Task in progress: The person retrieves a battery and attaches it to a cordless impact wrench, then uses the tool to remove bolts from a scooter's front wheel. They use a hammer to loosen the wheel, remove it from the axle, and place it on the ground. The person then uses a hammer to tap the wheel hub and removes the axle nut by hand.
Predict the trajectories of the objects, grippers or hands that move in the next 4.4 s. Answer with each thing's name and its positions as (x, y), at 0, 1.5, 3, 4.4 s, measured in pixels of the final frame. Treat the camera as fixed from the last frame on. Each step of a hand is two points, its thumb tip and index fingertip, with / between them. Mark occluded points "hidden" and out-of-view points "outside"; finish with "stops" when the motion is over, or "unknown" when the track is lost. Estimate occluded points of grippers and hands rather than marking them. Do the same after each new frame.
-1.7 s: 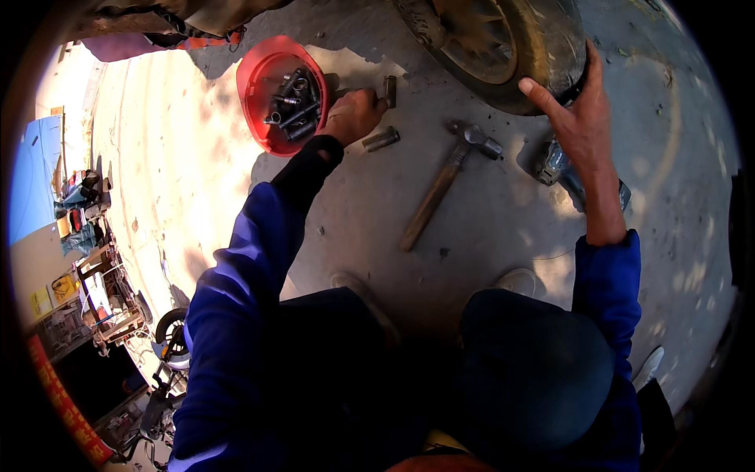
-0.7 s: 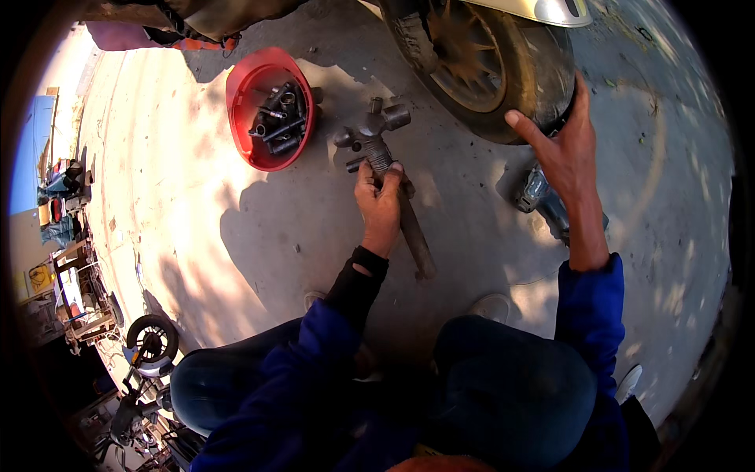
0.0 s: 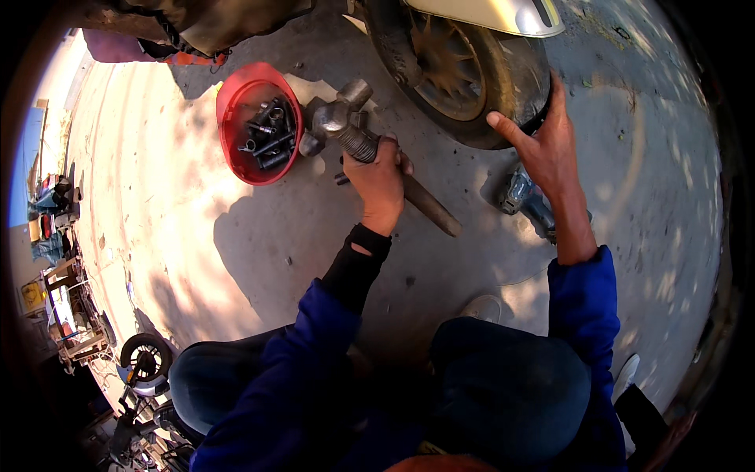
ball-peen hammer with wooden handle: (375, 153) (435, 223) (491, 178) (445, 227)
scooter front wheel with black tire: (458, 68) (455, 56) (439, 69) (439, 69)
left hand: (394, 131)/(382, 138) (402, 177)/(389, 165) (310, 403)/(297, 408) (327, 441)/(325, 432)
right hand: (494, 113)/(543, 67) (478, 117)/(550, 84) (464, 198)/(460, 174) (474, 213)/(473, 210)

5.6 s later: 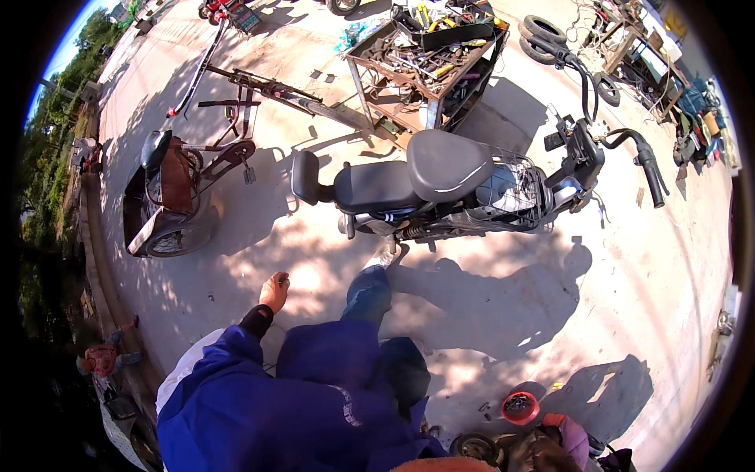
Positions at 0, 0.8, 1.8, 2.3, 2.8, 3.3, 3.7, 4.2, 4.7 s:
ball-peen hammer with wooden handle: (432, 434) (383, 402) hidden hidden hidden (392, 404) (387, 402) (401, 433) (376, 425)
long steel bolt: hidden hidden hidden hidden (387, 55) (369, 54) (381, 48) (506, 282) (433, 383)
left hand: (286, 282)/(285, 277) (376, 102)/(384, 96) (432, 84)/(431, 81) (392, 62)/(394, 55) (390, 54)/(383, 56) (363, 63)/(368, 64) (386, 69)/(389, 65) (491, 300)/(500, 294) (427, 386)/(427, 386)
right hand: (446, 422)/(453, 419) (524, 384)/(533, 386) (550, 370)/(555, 377) (548, 367)/(553, 374) (542, 366)/(546, 374) (478, 385)/(481, 394) (376, 420)/(373, 427) (366, 437)/(382, 447) (370, 422)/(364, 419)

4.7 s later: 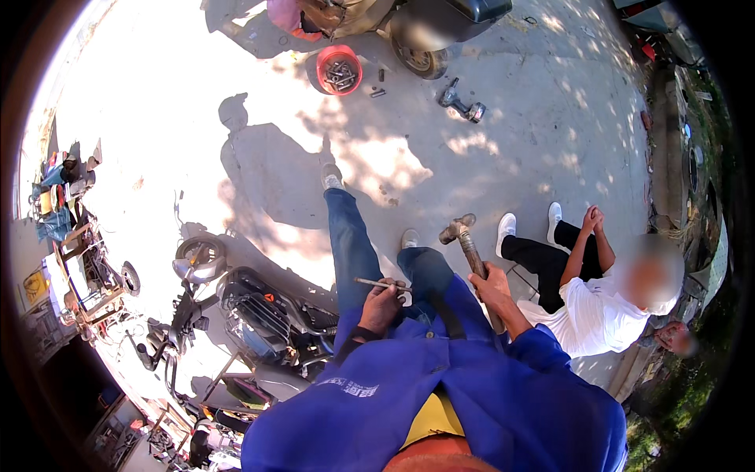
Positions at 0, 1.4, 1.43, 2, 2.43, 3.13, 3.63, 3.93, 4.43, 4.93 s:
ball-peen hammer with wooden handle: (472, 255) (418, 150) (419, 152) (416, 144) (408, 110) (390, 110) (386, 99) (376, 104) (389, 99) (376, 110)
long steel bolt: (382, 284) (393, 95) (393, 95) (396, 71) stops
left hand: (389, 286)/(389, 282) (379, 110)/(404, 97) (379, 109)/(405, 97) (402, 68)/(403, 69) stops
right hand: (470, 274)/(475, 272) (419, 162)/(423, 159) (420, 163)/(424, 160) (411, 140)/(412, 145) (398, 113)/(410, 113) (382, 113)/(393, 107) (377, 104)/(387, 98) (370, 109)/(378, 99) (380, 103)/(389, 95) (367, 114)/(373, 104)

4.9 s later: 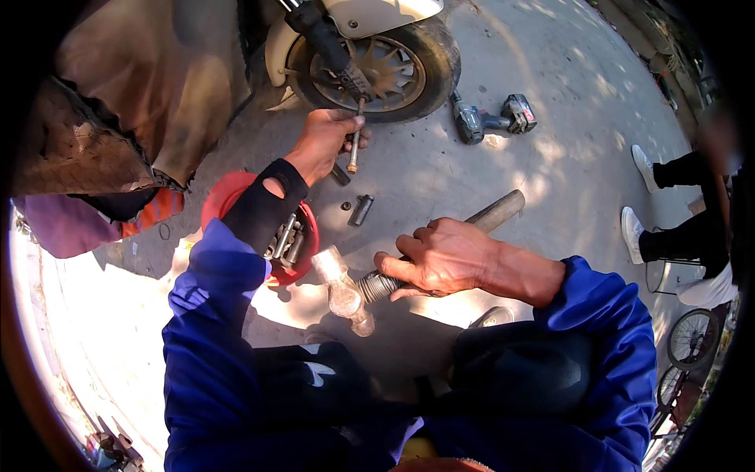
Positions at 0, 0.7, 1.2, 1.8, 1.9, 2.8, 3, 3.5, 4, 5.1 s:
ball-peen hammer with wooden handle: (407, 269) (411, 271) (408, 208) (406, 275) (413, 243) (412, 199) (416, 261) (413, 201) (409, 219) (405, 220)
left hand: (360, 120)/(365, 124) (361, 117)/(365, 121) (361, 111)/(364, 114) (361, 113)/(365, 116) (364, 111)/(367, 115) (356, 106)/(359, 110) (366, 111)/(366, 113) (364, 108)/(366, 112) (363, 107)/(365, 109) (360, 106)/(359, 106)
right hand: (397, 292)/(389, 259) (402, 290)/(397, 254) (391, 231)/(406, 201) (401, 300)/(399, 259) (401, 259)/(406, 222) (400, 219)/(409, 189) (409, 273)/(409, 237) (400, 219)/(406, 189) (399, 242)/(405, 206) (396, 240)/(402, 206)

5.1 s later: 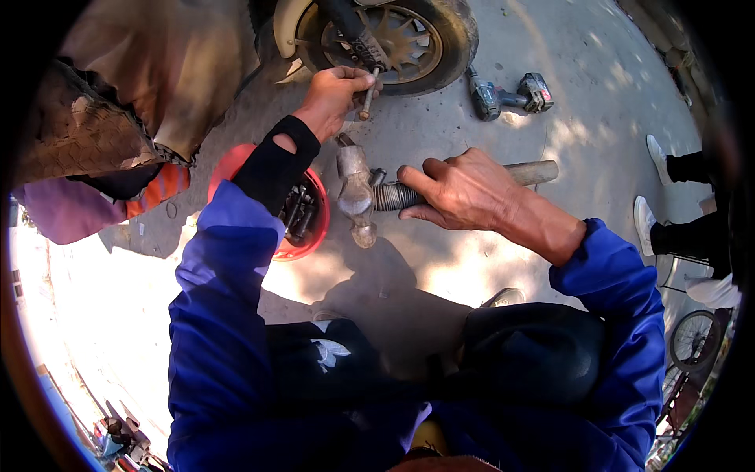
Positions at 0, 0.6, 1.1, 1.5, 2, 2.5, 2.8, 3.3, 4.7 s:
ball-peen hammer with wooden handle: (419, 192) (440, 174) (448, 171) (450, 172) (467, 179) (453, 189) (436, 196) (421, 185) (421, 184)
left hand: (371, 76)/(369, 77) (362, 77)/(367, 88) (357, 79)/(360, 88) (315, 68)/(345, 78) (334, 76)/(337, 88) (340, 67)/(340, 68) (350, 67)/(345, 72) (346, 65)/(341, 69) (346, 65)/(337, 67)
right hand: (409, 214)/(416, 178) (422, 195)/(430, 165) (423, 193)/(430, 162) (430, 193)/(440, 167) (449, 196)/(461, 168) (439, 209)/(450, 177) (426, 221)/(431, 186) (409, 209)/(415, 173) (412, 205)/(417, 173)

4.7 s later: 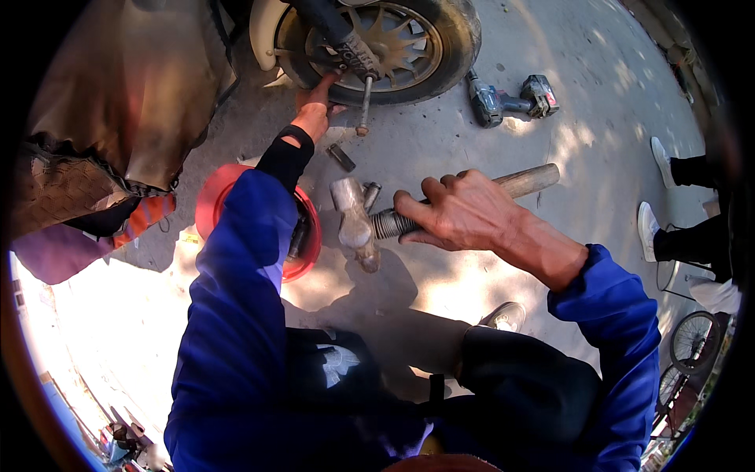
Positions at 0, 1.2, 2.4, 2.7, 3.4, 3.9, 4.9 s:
ball-peen hammer with wooden handle: (419, 215) (424, 161) (490, 193) stops
scooter front wheel with black tire: (379, 44) (379, 44) (376, 42) (386, 42) (376, 63) (343, 92) (358, 84)
left hand: (337, 72)/(329, 74) (333, 80)/(326, 77) (366, 90)/(357, 82) (368, 72)/(363, 71) (317, 87)/(321, 86) (306, 99)/(302, 93) (287, 134)/(287, 124)
right hand: (408, 235)/(414, 200) (407, 181)/(419, 147) (428, 45)/(458, 8) (425, 61)/(468, 22) (377, 117)/(421, 53) (383, 137)/(384, 63) (378, 107)/(385, 46)

